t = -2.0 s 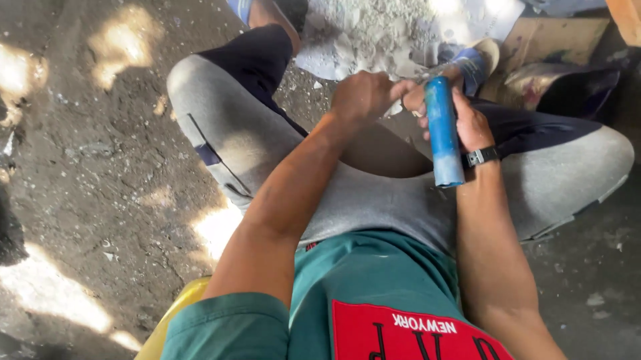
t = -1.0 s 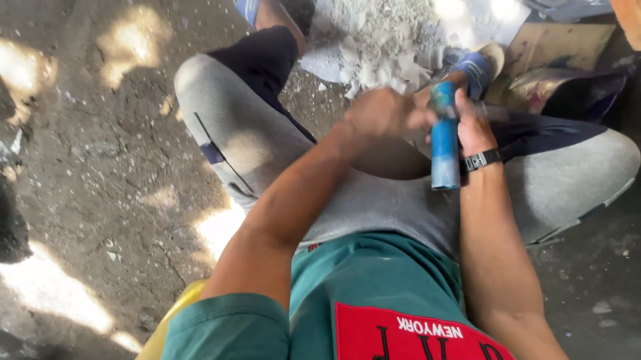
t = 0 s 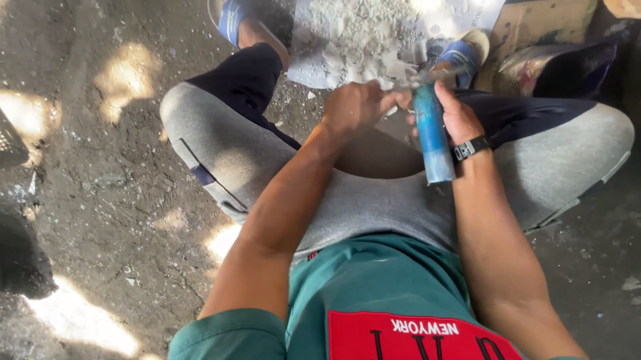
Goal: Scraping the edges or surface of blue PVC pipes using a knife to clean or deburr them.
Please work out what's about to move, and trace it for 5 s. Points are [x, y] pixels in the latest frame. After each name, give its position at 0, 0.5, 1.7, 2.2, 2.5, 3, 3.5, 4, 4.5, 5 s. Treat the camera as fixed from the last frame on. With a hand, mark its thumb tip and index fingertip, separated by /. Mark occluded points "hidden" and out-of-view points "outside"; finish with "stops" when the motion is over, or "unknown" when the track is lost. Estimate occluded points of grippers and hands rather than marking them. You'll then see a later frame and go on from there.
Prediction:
blue PVC pipe: [432, 133] [432, 127] [432, 119] [436, 126] [439, 133] [435, 128] [440, 128] [442, 120] [437, 130] [438, 126]
metal knife blade: [421, 81] [429, 87] [423, 72] [434, 101] [419, 78] [439, 114] [427, 74] [432, 88] [448, 120] [425, 88]
left hand: [401, 101]/[380, 102] [413, 112]/[388, 110] [405, 95]/[381, 102] [411, 117]/[401, 106] [399, 92]/[374, 103] [416, 121]/[399, 110] [412, 96]/[382, 94] [413, 108]/[391, 111] [412, 115]/[394, 107] [415, 104]/[389, 95]
right hand: [431, 76]/[420, 101] [436, 73]/[421, 93] [433, 76]/[422, 93] [439, 72]/[431, 93] [430, 78]/[412, 103] [443, 75]/[428, 101] [447, 71]/[419, 89] [450, 68]/[422, 90] [450, 72]/[423, 88] [447, 72]/[415, 88]

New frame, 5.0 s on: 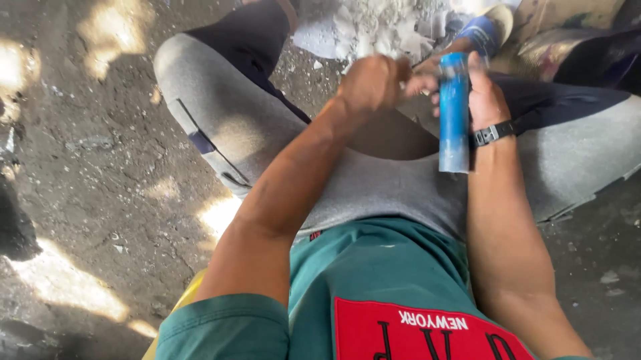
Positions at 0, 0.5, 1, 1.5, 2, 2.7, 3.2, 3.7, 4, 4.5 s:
blue PVC pipe: [454, 113] [455, 111] [456, 109] [455, 115] [467, 106] [439, 122] [458, 109] [454, 110] [454, 106] [452, 112]
metal knife blade: [446, 70] [448, 53] [451, 66] [454, 89] [468, 94] [436, 1] [449, 45] [445, 52] [452, 54] [455, 78]
left hand: [434, 86]/[405, 76] [427, 84]/[401, 77] [428, 91]/[395, 86] [434, 100]/[408, 91] [425, 97]/[419, 77] [444, 30]/[435, 38] [426, 66]/[398, 78] [429, 64]/[401, 82] [418, 60]/[392, 72] [430, 81]/[403, 87]
right hand: [471, 54]/[433, 70] [483, 49]/[442, 54] [478, 51]/[439, 60] [469, 53]/[436, 67] [500, 45]/[453, 57] [449, 66]/[438, 34] [468, 50]/[436, 85] [467, 49]/[446, 71] [464, 55]/[444, 74] [469, 52]/[436, 72]

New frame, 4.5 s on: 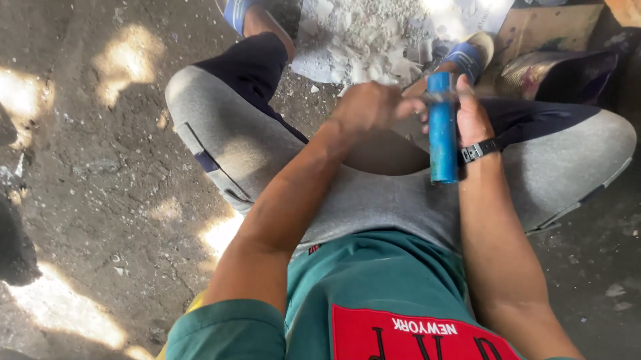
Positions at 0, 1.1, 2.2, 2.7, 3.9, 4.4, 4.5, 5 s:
metal knife blade: [442, 97] [429, 72] [443, 100] [442, 94] [435, 71] [425, 66] [439, 92] [422, 71]
left hand: [419, 100]/[395, 106] [413, 105]/[391, 111] [420, 103]/[394, 109] [424, 126]/[400, 122] [418, 94]/[391, 101] [403, 90]/[377, 100] [408, 90]/[379, 98] [420, 119]/[394, 122]
right hand: [454, 73]/[425, 92] [451, 67]/[430, 85] [450, 62]/[425, 87] [460, 64]/[426, 82] [453, 60]/[431, 87] [451, 70]/[430, 98] stops

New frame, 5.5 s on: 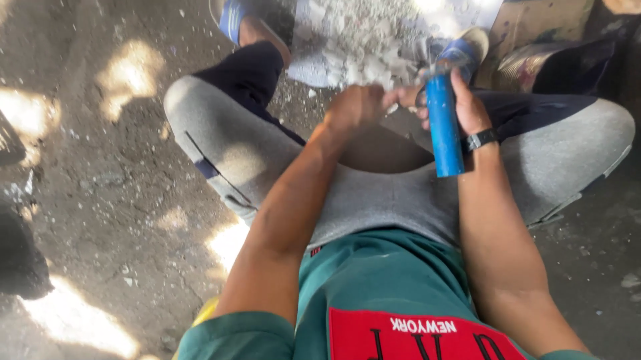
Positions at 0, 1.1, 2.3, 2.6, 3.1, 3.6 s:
metal knife blade: [423, 78] [434, 95] [436, 106] [430, 96] [438, 113] [442, 99]
left hand: [378, 102]/[402, 97] [406, 106]/[384, 113] [412, 106]/[377, 113] [410, 112]/[376, 108] [401, 117]/[387, 113] [406, 104]/[382, 100]
right hand: [455, 70]/[418, 75] [439, 67]/[427, 92] [453, 72]/[421, 75] [454, 69]/[422, 78] [455, 71]/[423, 85] [455, 64]/[420, 82]

